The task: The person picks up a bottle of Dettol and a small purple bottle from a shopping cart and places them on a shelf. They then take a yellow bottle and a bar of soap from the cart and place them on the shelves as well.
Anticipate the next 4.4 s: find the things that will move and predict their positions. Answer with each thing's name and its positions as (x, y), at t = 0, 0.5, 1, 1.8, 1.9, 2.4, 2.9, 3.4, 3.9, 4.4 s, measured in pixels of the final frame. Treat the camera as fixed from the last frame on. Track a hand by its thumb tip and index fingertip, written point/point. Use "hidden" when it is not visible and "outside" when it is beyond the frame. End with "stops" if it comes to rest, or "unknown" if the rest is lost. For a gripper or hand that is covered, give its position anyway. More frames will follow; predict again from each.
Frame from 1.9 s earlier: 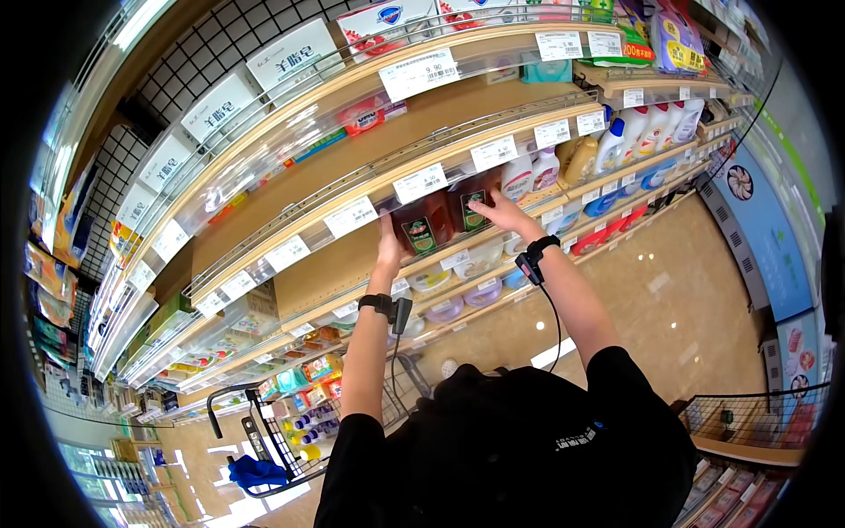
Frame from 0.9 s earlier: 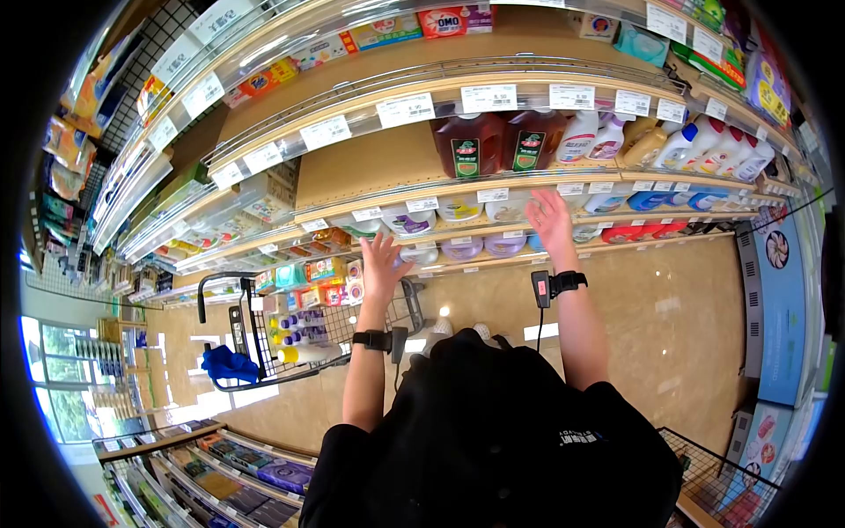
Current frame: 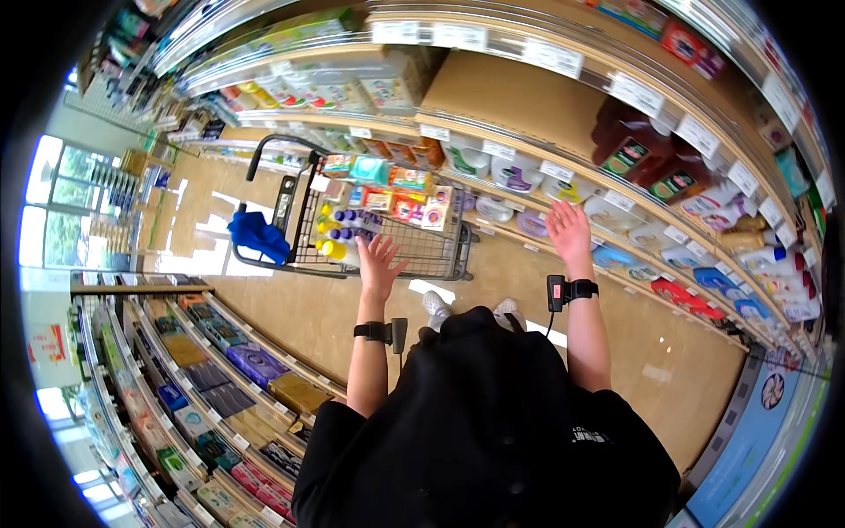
white Dettol bottle with yellow cap: (349, 253) (349, 253) (348, 255) (339, 244) (338, 238) (344, 209) (365, 208) (387, 207) (479, 213) (556, 225)
left hand: (358, 238)/(381, 235) (314, 252)/(319, 250) (341, 254)/(332, 245) (334, 237)/(325, 239) (332, 232)/(322, 233) (327, 198)/(317, 200) (336, 194)/(344, 188) (368, 211)/(379, 195) (477, 220)/(481, 189) (560, 237)/(564, 203)
right hand: (578, 206)/(563, 201) (503, 202)/(489, 202) (490, 204)/(478, 204) (456, 209)/(448, 213) (434, 206)/(427, 210) (350, 235)/(360, 206) (361, 227)/(369, 203) (382, 229)/(388, 203) (475, 236)/(480, 209) (552, 248)/(561, 219)

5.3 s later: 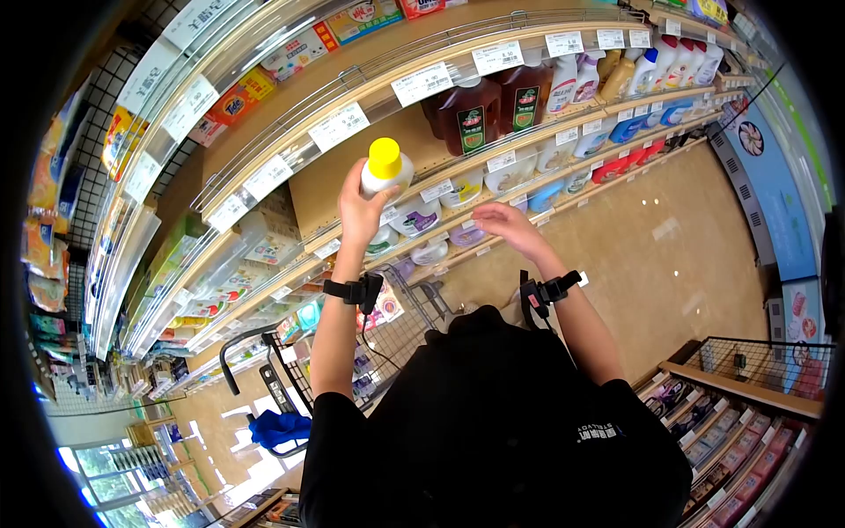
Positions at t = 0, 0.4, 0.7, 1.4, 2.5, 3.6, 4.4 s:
white Dettol bottle with yellow cap: (387, 172) (392, 157) (403, 143) (417, 138) stops
left hand: (397, 188)/(371, 162) (398, 170)/(375, 145) (408, 153)/(387, 133) (418, 135)/(403, 118) (379, 186)/(366, 176) (371, 366)/(370, 356) (341, 416)/(344, 406)
right hand: (480, 224)/(476, 213) (499, 219)/(495, 211) (503, 216)/(499, 211) (506, 217)/(501, 211) (516, 215)/(508, 214) (521, 248)/(514, 251) (447, 295)/(443, 298)

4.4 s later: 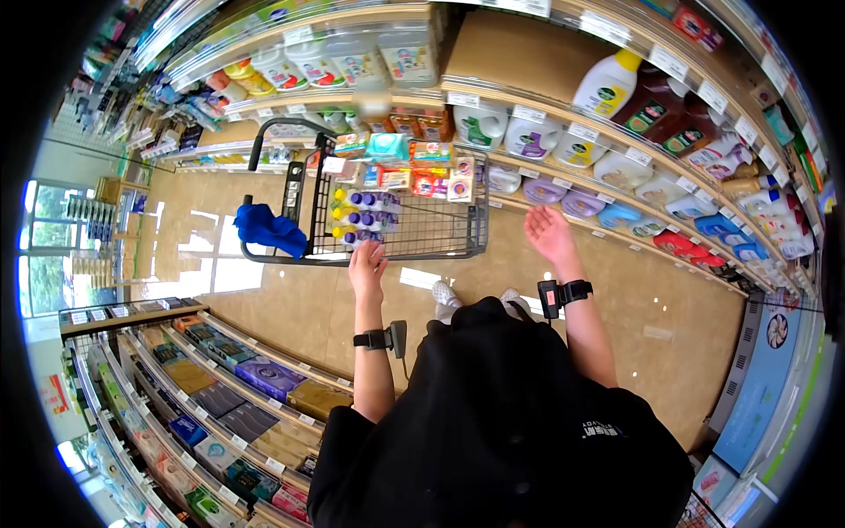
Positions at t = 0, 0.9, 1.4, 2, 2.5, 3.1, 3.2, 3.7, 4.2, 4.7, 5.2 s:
small purple bottle: (378, 220) (378, 220) (378, 220) (377, 219) (376, 220) (376, 205) (381, 196) (425, 161) (486, 172) (514, 153) (547, 126)
left hand: (364, 244)/(368, 240) (350, 241)/(355, 242) (368, 216)/(367, 220) (379, 216)/(364, 217) (376, 221)/(368, 221) (375, 210)/(368, 204) (379, 201)/(372, 194) (421, 163)/(419, 152) (477, 168)/(481, 145) (509, 164)/(508, 141) (546, 139)/(545, 119)
right hand: (546, 207)/(539, 208) (507, 185)/(501, 187) (524, 150)/(517, 152) (520, 168)/(514, 170) (508, 179)/(503, 181) (488, 168)/(482, 171) (486, 169)/(479, 172) (485, 165)/(473, 174) (504, 167)/(486, 168) (533, 150)/(516, 147) (568, 129)/(548, 128)

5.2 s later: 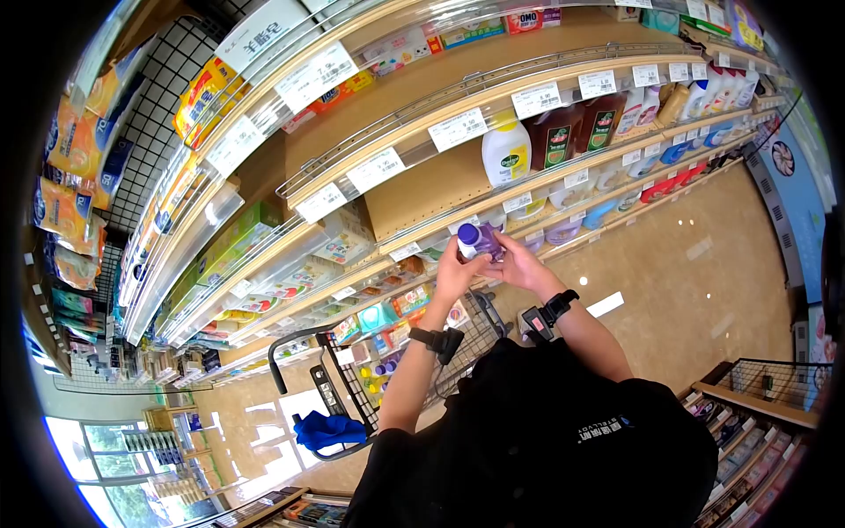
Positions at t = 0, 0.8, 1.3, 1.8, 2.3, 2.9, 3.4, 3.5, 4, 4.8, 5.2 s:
small purple bottle: (481, 242) (464, 174) (467, 170) (468, 169) (463, 162) stops
left hand: (486, 259)/(474, 238) (475, 183)/(461, 170) (477, 172)/(464, 161) (474, 168)/(458, 160) (449, 207)/(427, 191) (409, 340)/(403, 331) (397, 399)/(394, 398) (397, 402)/(391, 403) (401, 403)/(390, 401) (402, 399)/(396, 403) (390, 401)/(385, 404)
right hand: (499, 232)/(483, 238) (533, 209)/(517, 221) (541, 205)/(526, 216) (548, 206)/(534, 216) (527, 218)/(516, 228) (474, 268)/(468, 280) (461, 309)/(457, 318) (461, 314)/(458, 323) (462, 318)/(459, 326) (473, 318)/(469, 326) (470, 319)/(466, 326)

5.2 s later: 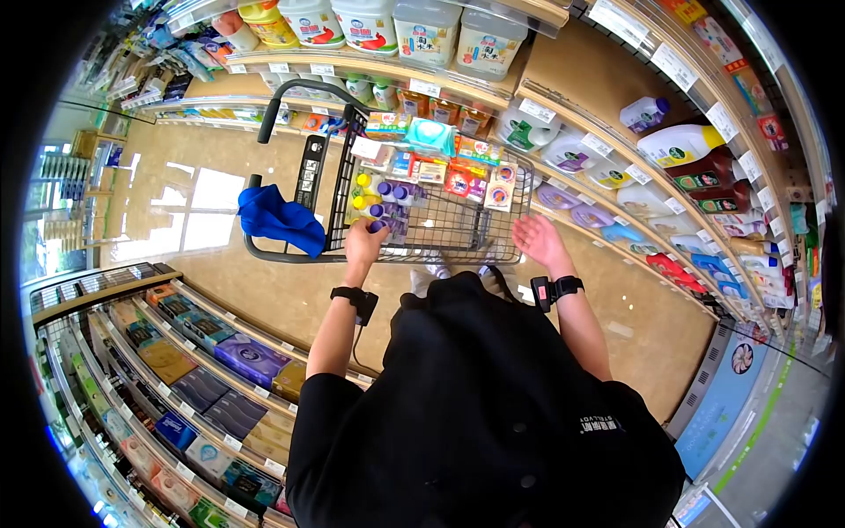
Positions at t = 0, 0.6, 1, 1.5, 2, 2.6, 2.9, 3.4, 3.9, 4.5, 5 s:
small purple bottle: (389, 228) (445, 192) (500, 201) (529, 193) (570, 192) (623, 184) (634, 182) (636, 166) (644, 156) (648, 129) (646, 123)
left hand: (387, 229)/(374, 229) (433, 192)/(420, 182) (495, 179)/(487, 171) (522, 174)/(516, 163) (562, 202)/(558, 176) (615, 197)/(612, 171) (629, 194)/(627, 167) (631, 179)/(629, 152) (639, 168)/(635, 139) (643, 141)/(641, 114) (639, 134)/(637, 110)
right hand: (535, 215)/(523, 217) (527, 200)/(510, 198) (517, 218)/(504, 187) (534, 215)/(528, 186) (571, 216)/(570, 190) (624, 210)/(624, 187) (637, 205)/(636, 184) (641, 188)/(637, 170) (656, 182)/(646, 167) (664, 186)/(655, 172) (668, 191)/(658, 179)

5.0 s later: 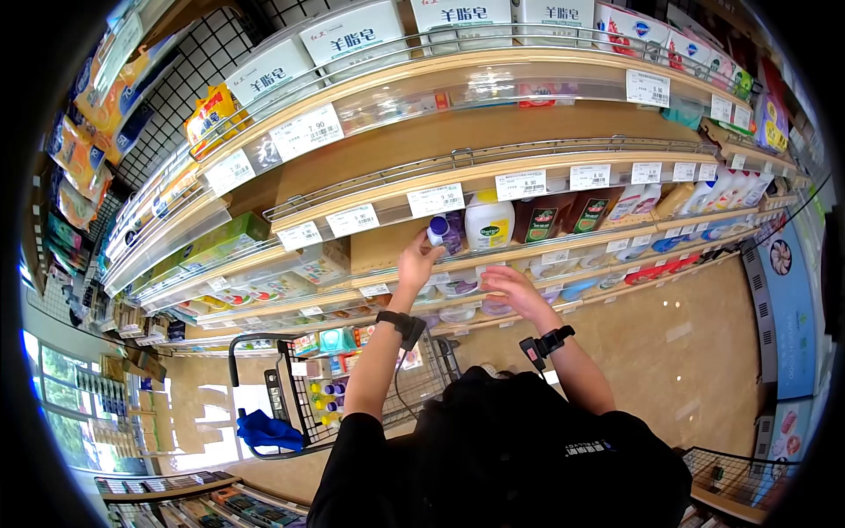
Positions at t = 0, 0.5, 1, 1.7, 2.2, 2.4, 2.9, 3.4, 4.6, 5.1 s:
left hand: (441, 252)/(429, 230) (450, 249)/(439, 228) (446, 248)/(428, 229) (393, 298)/(399, 296) (332, 384)/(342, 380) (327, 396)/(338, 392) (329, 417)/(334, 416) (337, 408)/(326, 405) (336, 409)/(332, 410) (316, 409)/(311, 407)
right hand: (493, 279)/(487, 271) (504, 281)/(498, 272) (503, 285)/(497, 277) (492, 284)/(485, 282) (472, 290)/(467, 292) (454, 300)/(450, 301) (422, 334)/(419, 336) (435, 348)/(432, 349) (440, 354)/(436, 355) (426, 356)/(421, 358)

